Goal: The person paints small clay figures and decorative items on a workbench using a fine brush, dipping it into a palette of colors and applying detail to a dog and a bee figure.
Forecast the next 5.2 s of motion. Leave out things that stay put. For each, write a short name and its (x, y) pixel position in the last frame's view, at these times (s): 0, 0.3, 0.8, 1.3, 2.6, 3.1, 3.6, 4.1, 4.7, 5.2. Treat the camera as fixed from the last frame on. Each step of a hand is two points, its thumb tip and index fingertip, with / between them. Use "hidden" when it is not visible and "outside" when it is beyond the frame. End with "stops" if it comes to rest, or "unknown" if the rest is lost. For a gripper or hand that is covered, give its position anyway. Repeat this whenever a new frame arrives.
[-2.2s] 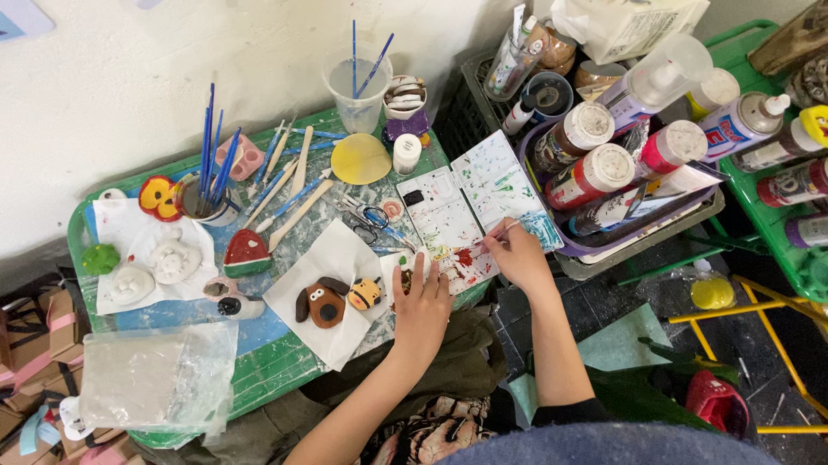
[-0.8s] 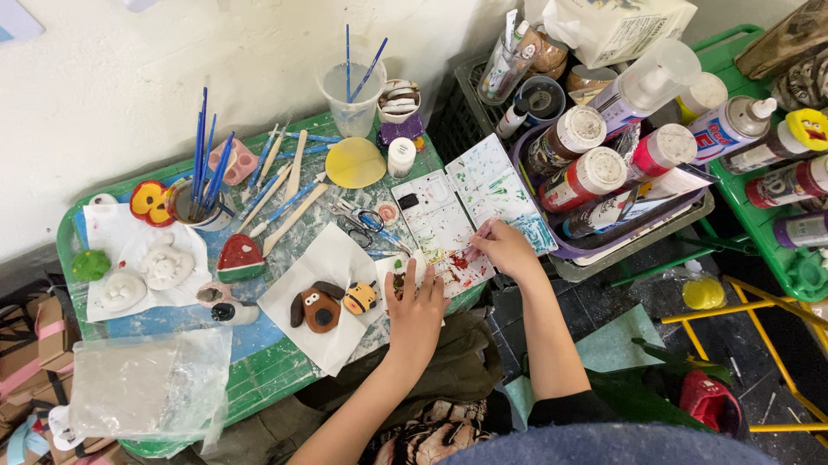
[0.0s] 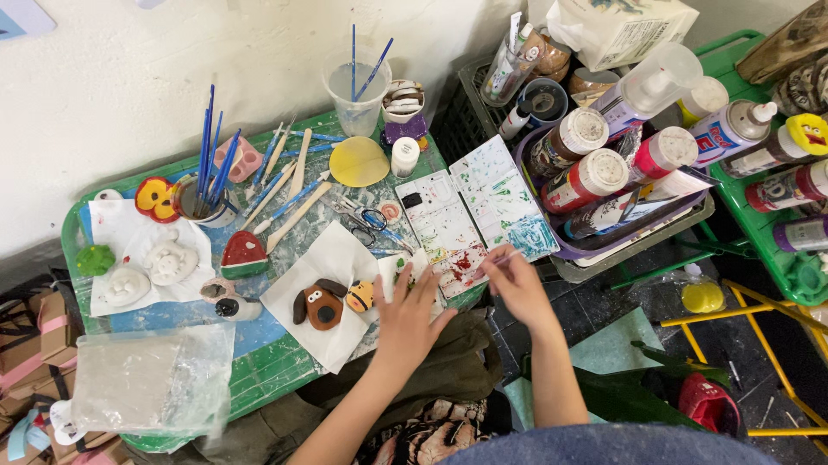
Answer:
thin pink-handled craft tool: (495, 262) (477, 293) (463, 293) (509, 277) (521, 265) (452, 274) (464, 275) (507, 273) (513, 278) (489, 291)
left hand: (454, 310)/(435, 274) (415, 337)/(401, 314) (421, 325)/(430, 309) (433, 317)/(430, 305) (456, 322)/(449, 294) (430, 335)/(408, 289) (448, 317)/(422, 270) (463, 322)/(447, 284) (467, 324)/(451, 289) (468, 332)/(454, 293)
right hand: (485, 265)/(486, 265) (467, 293)/(461, 297) (455, 292)/(452, 298) (493, 275)/(496, 272) (508, 259)/(508, 266) (441, 271)/(441, 268) (453, 274)/(454, 270) (493, 270)/(495, 265) (497, 276)/(495, 273) (476, 282)/(478, 280)

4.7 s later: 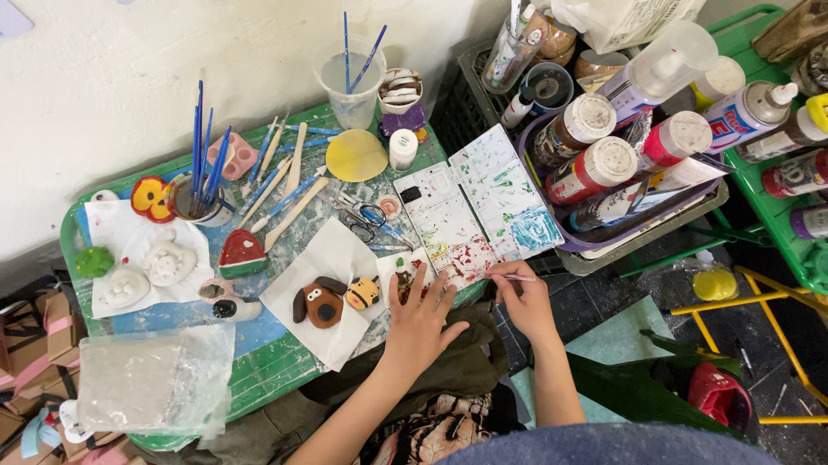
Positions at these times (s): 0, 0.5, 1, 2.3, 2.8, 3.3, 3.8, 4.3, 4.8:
thin pink-handled craft tool: (512, 276) (488, 290) (509, 283) (508, 278) (505, 278) (503, 284) (472, 308) (459, 314) (464, 311)
left hand: (465, 325)/(449, 289) (466, 332)/(452, 293) (459, 285)/(458, 261) (457, 290)/(459, 274) (453, 279)/(456, 275) (436, 272)/(425, 270) (452, 315)/(449, 296) (447, 318)/(449, 294) (446, 321)/(447, 296)
right hand: (496, 275)/(494, 272) (475, 280)/(477, 278) (497, 278)/(497, 274) (492, 274)/(493, 269) (490, 273)/(492, 269) (487, 278)/(489, 273) (467, 297)/(467, 287) (460, 310)/(455, 291) (458, 293)/(459, 288)

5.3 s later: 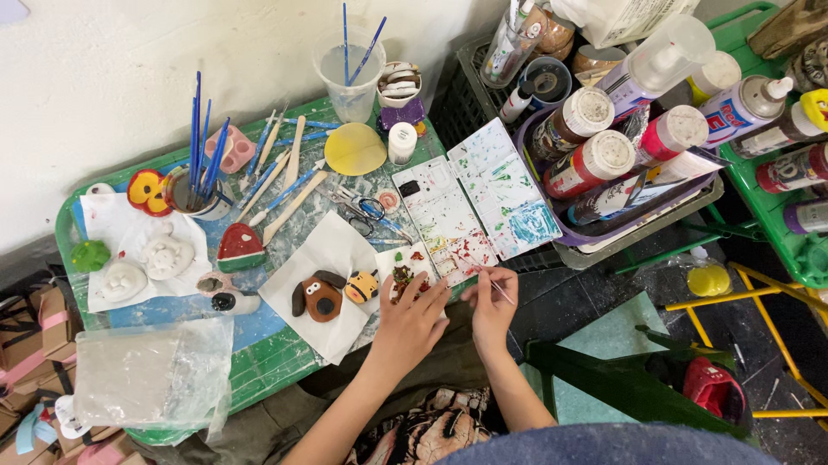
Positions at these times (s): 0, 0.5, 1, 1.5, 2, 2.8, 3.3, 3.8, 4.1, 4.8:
thin pink-handled craft tool: (498, 288) (439, 327) (440, 322) (474, 301) (473, 301) (491, 290) (512, 271) (507, 268) (505, 264) (500, 261)
left hand: (444, 321)/(444, 291) (400, 327)/(390, 307) (397, 316)/(395, 307) (405, 316)/(398, 304) (416, 305)/(414, 302) (426, 304)/(414, 302) (406, 288)/(396, 293) (461, 303)/(449, 282) stops
right hand: (485, 274)/(490, 277) (424, 320)/(432, 321) (426, 315)/(434, 318) (458, 297)/(469, 295) (456, 299)/(467, 296) (472, 288)/(480, 283) (498, 268)/(508, 266) (491, 258)/(500, 260) (490, 254)/(497, 257) (487, 250)/(494, 253)

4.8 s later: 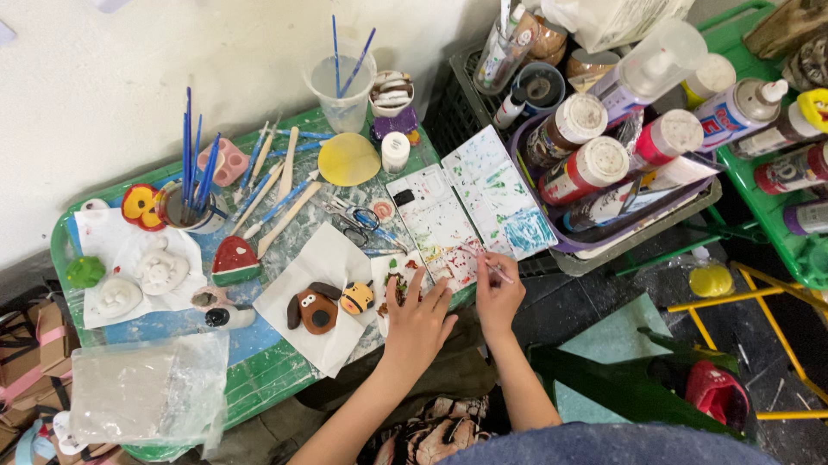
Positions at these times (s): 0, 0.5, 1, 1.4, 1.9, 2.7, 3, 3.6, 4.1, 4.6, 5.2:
thin pink-handled craft tool: (495, 270) (502, 272) (498, 268) (501, 270) (497, 269) (493, 271) (498, 277) (496, 276) (491, 269) (491, 265) (447, 323)
left hand: (452, 319)/(446, 291) (451, 317)/(445, 290) (450, 321)/(444, 291) (448, 322)/(444, 289) (447, 323)/(444, 290) (446, 324)/(444, 291) (446, 323)/(444, 290) (446, 325)/(444, 292) (445, 324)/(443, 291) (445, 326)/(444, 291) (387, 339)/(379, 335)
right hand: (482, 259)/(489, 263) (492, 262)/(498, 265) (487, 259)/(494, 261) (489, 263)/(496, 265) (483, 262)/(491, 264) (479, 265)/(485, 266) (482, 270)/(488, 270) (483, 271)/(491, 270) (478, 263)/(485, 264) (479, 260)/(486, 260) (431, 321)/(436, 317)

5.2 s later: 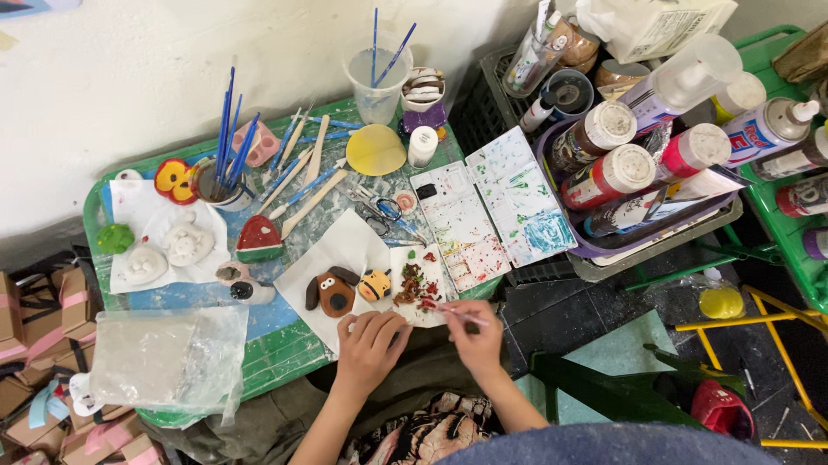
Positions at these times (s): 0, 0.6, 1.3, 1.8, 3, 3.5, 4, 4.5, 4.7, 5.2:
thin pink-handled craft tool: (463, 316) (456, 326) (527, 274) (496, 295) (537, 273) (533, 270) (527, 266) (529, 266) (539, 270) (555, 277)
left hand: (405, 326)/(398, 321) (403, 326)/(410, 309) (456, 313)/(453, 296) (457, 303)/(442, 292) (471, 308)/(468, 285) (468, 311)/(467, 287) (467, 309)/(467, 286) (466, 309)/(466, 288) (469, 299)/(467, 288) (484, 249)/(480, 252)
right hand: (447, 313)/(453, 309) (443, 320)/(448, 320) (510, 270)/(520, 268) (479, 293)/(486, 292) (524, 269)/(533, 267) (516, 265)/(525, 264) (511, 258)/(519, 258) (515, 259)/(523, 258) (527, 261)/(536, 261) (541, 267)/(551, 267)

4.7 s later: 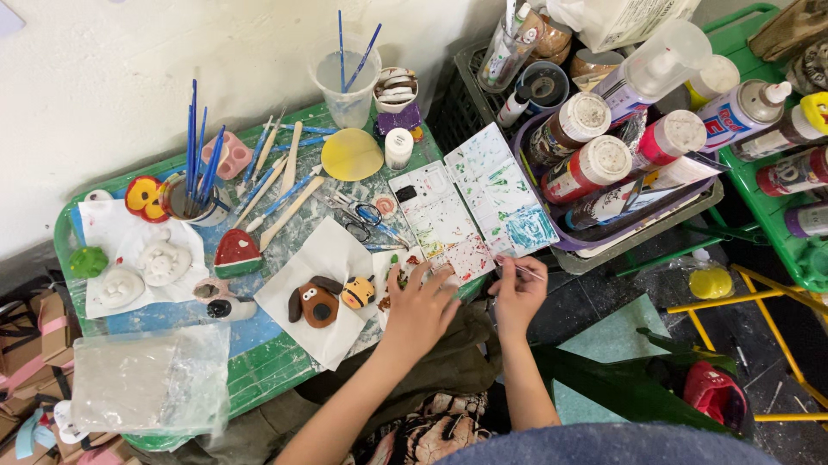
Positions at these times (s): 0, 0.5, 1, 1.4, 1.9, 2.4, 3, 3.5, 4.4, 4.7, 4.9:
thin pink-handled craft tool: (523, 269) (539, 275) (533, 273) (495, 280) (457, 287) (532, 263) (522, 264) (521, 266) (499, 264) (505, 268) (508, 268)
left hand: (453, 304)/(450, 292) (466, 251)/(462, 254) (454, 246)/(458, 240) (407, 290)/(400, 290) (403, 299)/(400, 295) (440, 287)/(439, 278) (480, 280)/(476, 246) (469, 264)/(467, 261) (443, 299)/(445, 282) (459, 300)/(458, 281) (458, 296)/(459, 279)
right hand: (509, 261)/(518, 260) (525, 266)/(535, 265) (514, 264)/(526, 264) (477, 275)/(484, 274) (439, 289)/(447, 284) (529, 250)/(518, 260) (522, 253)/(508, 262) (517, 253)/(506, 260) (489, 275)/(491, 254) (492, 276)/(501, 268) (492, 279)/(498, 272)

